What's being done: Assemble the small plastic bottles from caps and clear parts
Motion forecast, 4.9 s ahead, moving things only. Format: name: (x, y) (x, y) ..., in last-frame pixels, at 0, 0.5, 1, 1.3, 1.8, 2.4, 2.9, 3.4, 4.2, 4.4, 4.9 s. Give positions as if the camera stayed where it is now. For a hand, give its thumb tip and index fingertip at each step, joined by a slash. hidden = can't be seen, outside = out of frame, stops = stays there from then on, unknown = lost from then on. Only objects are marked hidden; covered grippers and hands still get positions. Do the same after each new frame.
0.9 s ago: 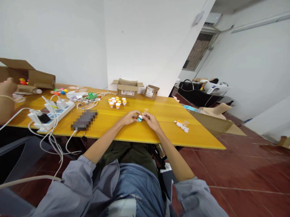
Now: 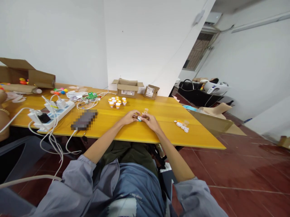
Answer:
small white plastic cap insert: hidden hidden hidden hidden (144, 115) (144, 116) (144, 115) (140, 117) (136, 112) stops
left hand: (139, 122)/(140, 116) (139, 122)/(140, 117) (140, 122)/(141, 117) (140, 122)/(140, 117) (140, 121)/(141, 117) (137, 118)/(137, 116) (138, 119)/(138, 114) (140, 118)/(140, 118) (137, 113)/(138, 112) stops
right hand: (139, 118)/(139, 119) (139, 120)/(137, 118) (138, 119)/(138, 118) (138, 120)/(138, 118) (145, 115)/(143, 114) (143, 118)/(142, 117) (143, 115)/(144, 116) (140, 116)/(141, 117) (143, 118)/(140, 117) stops

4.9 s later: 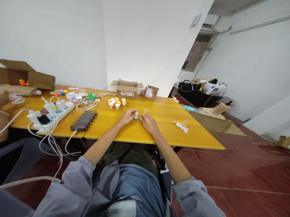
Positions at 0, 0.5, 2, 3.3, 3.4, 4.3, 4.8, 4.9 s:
left hand: (136, 115)/(138, 113) (137, 116)/(139, 114) (140, 117)/(143, 119) (140, 116)/(141, 116) (140, 116)/(142, 116) (140, 116)/(140, 116) stops

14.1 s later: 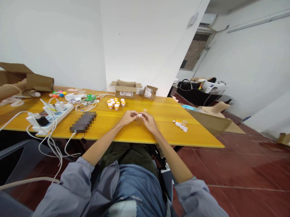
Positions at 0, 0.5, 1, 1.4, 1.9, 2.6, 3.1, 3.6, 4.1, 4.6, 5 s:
left hand: (141, 117)/(139, 117) (141, 117)/(139, 118) (141, 117)/(139, 118) (141, 118)/(139, 119) (139, 117)/(139, 116) (137, 122)/(139, 117) (140, 124)/(140, 118) stops

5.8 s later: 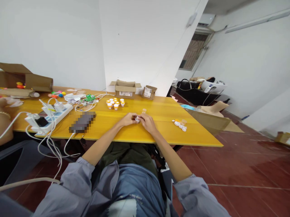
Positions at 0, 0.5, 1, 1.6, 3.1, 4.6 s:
small round white plastic bottle body: (137, 120) (137, 120) (137, 119) (138, 116) (137, 117) (132, 114)
small white plastic cap insert: (138, 118) (138, 118) (137, 117) (137, 114) (136, 115) (132, 113)
left hand: (140, 123)/(137, 121) (140, 124)/(138, 121) (139, 123)/(139, 119) (139, 119)/(139, 114) (139, 121)/(138, 116) (134, 117)/(134, 113)
right hand: (137, 118)/(135, 119) (138, 118)/(136, 119) (139, 115)/(137, 117) (139, 118)/(139, 115) (138, 115)/(138, 121) (136, 111)/(136, 108)

